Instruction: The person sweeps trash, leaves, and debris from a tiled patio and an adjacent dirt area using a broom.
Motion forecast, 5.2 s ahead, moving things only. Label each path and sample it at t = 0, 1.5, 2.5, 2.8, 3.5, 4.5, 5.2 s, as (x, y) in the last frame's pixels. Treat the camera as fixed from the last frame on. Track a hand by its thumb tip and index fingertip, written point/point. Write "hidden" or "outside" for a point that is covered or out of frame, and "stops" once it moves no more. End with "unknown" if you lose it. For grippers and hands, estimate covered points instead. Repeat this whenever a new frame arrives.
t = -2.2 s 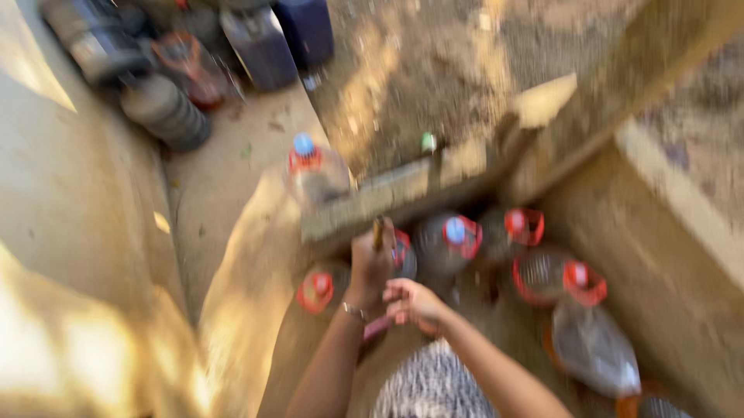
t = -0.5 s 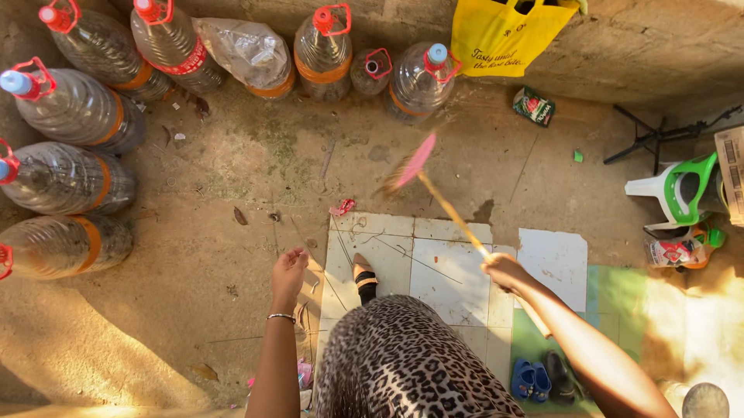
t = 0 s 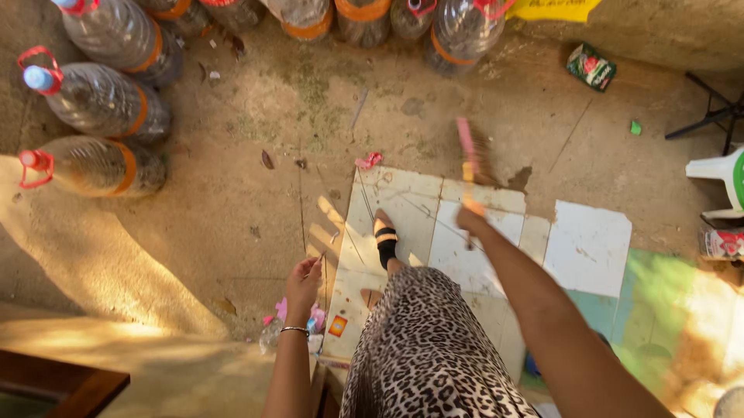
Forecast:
pink broom with wooden handle: (468, 180) (446, 222) (414, 131) (339, 149) (296, 116) (302, 76) (215, 58)
crumpled red wrapper: (369, 160) (369, 160) (369, 160) (273, 145) (265, 150) (257, 163) (257, 163)
left hand: (318, 263)/(318, 262) (324, 327)/(324, 321) (314, 238)/(315, 236) (311, 203)/(310, 202) (282, 156)/(283, 156) (241, 131)/(242, 133) (233, 169)/(235, 171)
right hand: (452, 218)/(457, 216) (454, 270)/(460, 267) (411, 160)/(415, 161) (399, 172)/(393, 172) (372, 136)/(371, 137) (355, 93)/(359, 94) (295, 61)/(287, 54)

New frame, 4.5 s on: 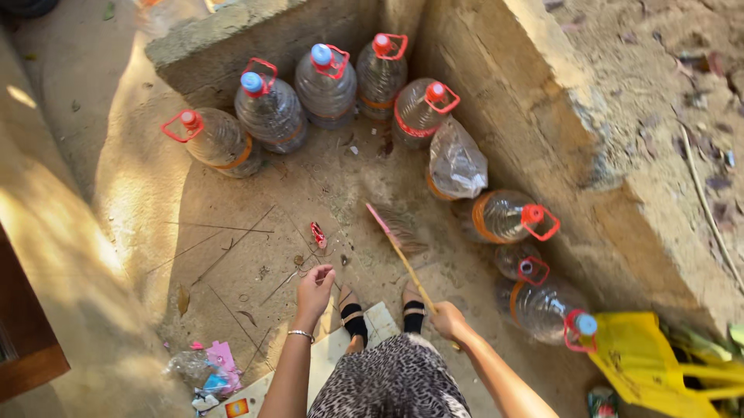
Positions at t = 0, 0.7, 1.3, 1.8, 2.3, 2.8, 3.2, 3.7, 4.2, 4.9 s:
pink broom with wooden handle: (407, 262) (365, 193) (366, 154) (370, 163) (358, 179) (322, 213) (355, 247) (377, 165) (318, 191) (240, 173)
crumpled red wrapper: (317, 236) (317, 236) (317, 236) (317, 236) (317, 236) (317, 236) (317, 236) (225, 259) (230, 268) (230, 268)
left hand: (333, 271)/(331, 267) (300, 281)/(299, 279) (292, 286)/(291, 283) (295, 270)/(294, 268) (289, 288)/(288, 286) (295, 288)/(294, 285) (295, 286)/(294, 282) (287, 290)/(287, 286) (273, 282)/(272, 279) (258, 267)/(256, 269)
right hand: (430, 318)/(431, 316) (413, 256)/(412, 241) (419, 211)/(414, 196) (409, 222)/(408, 206) (394, 244)/(395, 231) (389, 275)/(385, 261) (382, 287)/(379, 286) (395, 213)/(396, 208) (376, 253)/(370, 236) (359, 169)/(344, 161)

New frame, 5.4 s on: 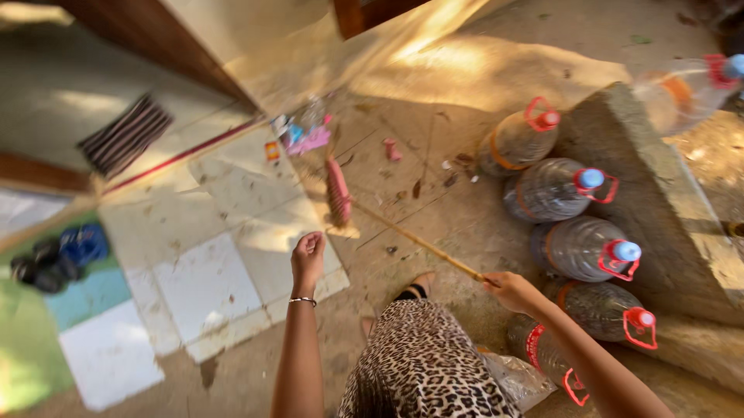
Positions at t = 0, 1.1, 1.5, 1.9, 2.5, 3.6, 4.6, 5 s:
pink broom with wooden handle: (393, 225) (365, 239) (423, 197) (391, 154) (195, 186) (294, 116) (349, 101) (308, 95)
pink packaging card: (312, 139) (312, 139) (312, 139) (312, 139) (312, 139) (315, 137) (336, 114) (394, 77)
blue packet: (294, 134) (294, 134) (294, 134) (294, 134) (294, 134) (309, 127) (411, 113) (411, 113)
small orange packet: (272, 151) (272, 151) (272, 151) (272, 151) (272, 151) (362, 100) (388, 94) (388, 94)
crumpled red wrapper: (392, 150) (392, 150) (392, 150) (419, 114) (428, 109) stops
small white box: (280, 124) (280, 124) (280, 124) (280, 124) (280, 124) (315, 111) (459, 70) (459, 70)
crumpled clear plastic wrapper: (312, 113) (312, 113) (312, 113) (312, 113) (312, 113) (365, 89) (408, 86) (408, 86)
left hand: (323, 238)/(321, 237) (319, 329)/(315, 327) (327, 311)/(322, 311) (304, 299)/(300, 299) (213, 232)/(213, 233) (221, 170)/(222, 173) (235, 160)/(236, 162) (236, 157)/(237, 159)
right hand: (481, 283)/(479, 279) (461, 234)/(459, 232) (506, 177)/(511, 176) (488, 169)/(485, 164) (267, 170)/(265, 169) (338, 127)/(336, 127) (399, 108)/(402, 113) (380, 113)/(378, 116)

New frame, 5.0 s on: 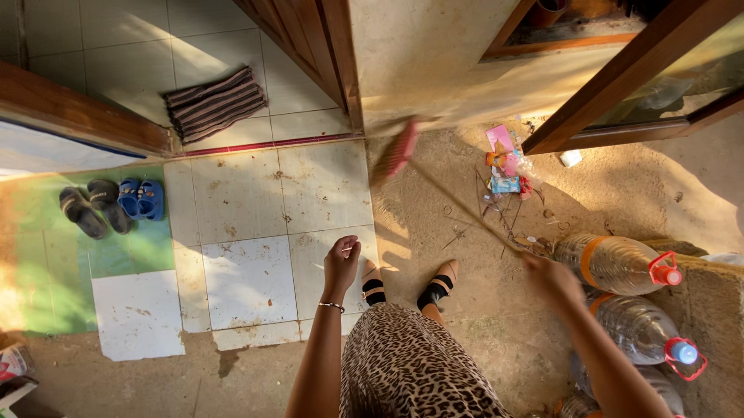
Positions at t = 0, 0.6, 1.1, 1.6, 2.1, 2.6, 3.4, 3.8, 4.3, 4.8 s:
pink broom with wooden handle: (448, 194) (472, 194) (413, 185) (383, 198) (427, 196) (191, 218) (386, 199) (415, 195) (481, 225) (627, 226)
left hand: (358, 244)/(354, 239) (344, 257)/(340, 252) (344, 253)/(339, 247) (330, 255)/(326, 250) (304, 273)/(301, 268) (279, 297)/(278, 293) (317, 234)/(314, 229) (332, 240)/(328, 234) (401, 233)/(396, 226) (450, 229)/(444, 223)
right hand: (527, 261)/(518, 253) (530, 246)/(524, 239) (506, 227)/(500, 216) (462, 219)/(460, 214) (488, 225)/(489, 221) (273, 224)/(277, 226) (468, 255)/(468, 254) (473, 229)/(469, 225) (575, 302)/(560, 283) (684, 276)/(679, 265)

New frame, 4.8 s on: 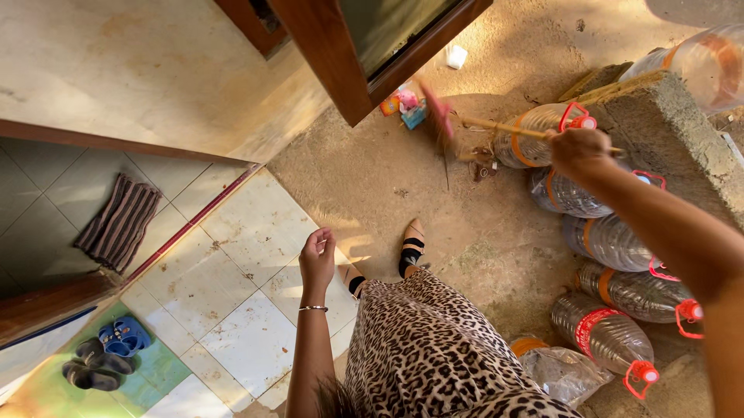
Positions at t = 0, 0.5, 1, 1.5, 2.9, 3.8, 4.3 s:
pink broom with wooden handle: (488, 124) (520, 162) (526, 138) (545, 235) (506, 111) (504, 110) outside
blue packet: (415, 115) (424, 90) (424, 90) (424, 90) (424, 90) (424, 90) outside
small white box: (456, 56) (456, 56) (456, 56) (456, 56) (456, 56) (456, 56) outside
left hand: (332, 235)/(328, 230) (377, 193)/(372, 188) (401, 186)/(397, 181) (458, 142)/(455, 138) (444, 101)/(444, 98) (494, 70)/(487, 70) (470, 101)/(461, 99)
right hand: (555, 142)/(551, 131) (575, 152)/(581, 158) (596, 221)/(590, 213) (581, 324)/(579, 318) (469, 165)/(465, 169) (570, 121)/(564, 127) outside

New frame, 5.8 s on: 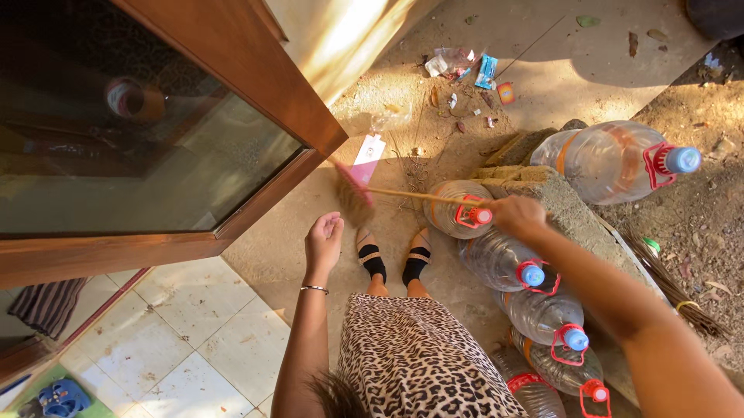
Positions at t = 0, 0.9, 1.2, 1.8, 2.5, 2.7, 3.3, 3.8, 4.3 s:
pink broom with wooden handle: (407, 194) (451, 176) (508, 138) (482, 149) (519, 131) (518, 111) (481, 130) (485, 102) (484, 74)
left hand: (341, 221)/(337, 215) (341, 203)/(340, 197) (331, 211)/(330, 206) (338, 204)/(336, 199) (366, 221)/(363, 215) (385, 231)/(381, 226) (402, 234)/(396, 228) (387, 207)/(382, 202) (348, 152)/(347, 146)
right hand: (501, 216)/(484, 207) (528, 205)/(517, 200) (582, 205)/(571, 184) (542, 187)/(539, 190) (587, 165)/(588, 167) (629, 166)/(618, 157) (579, 199)/(577, 187) (570, 192)/(570, 181) (520, 194)/(526, 188)

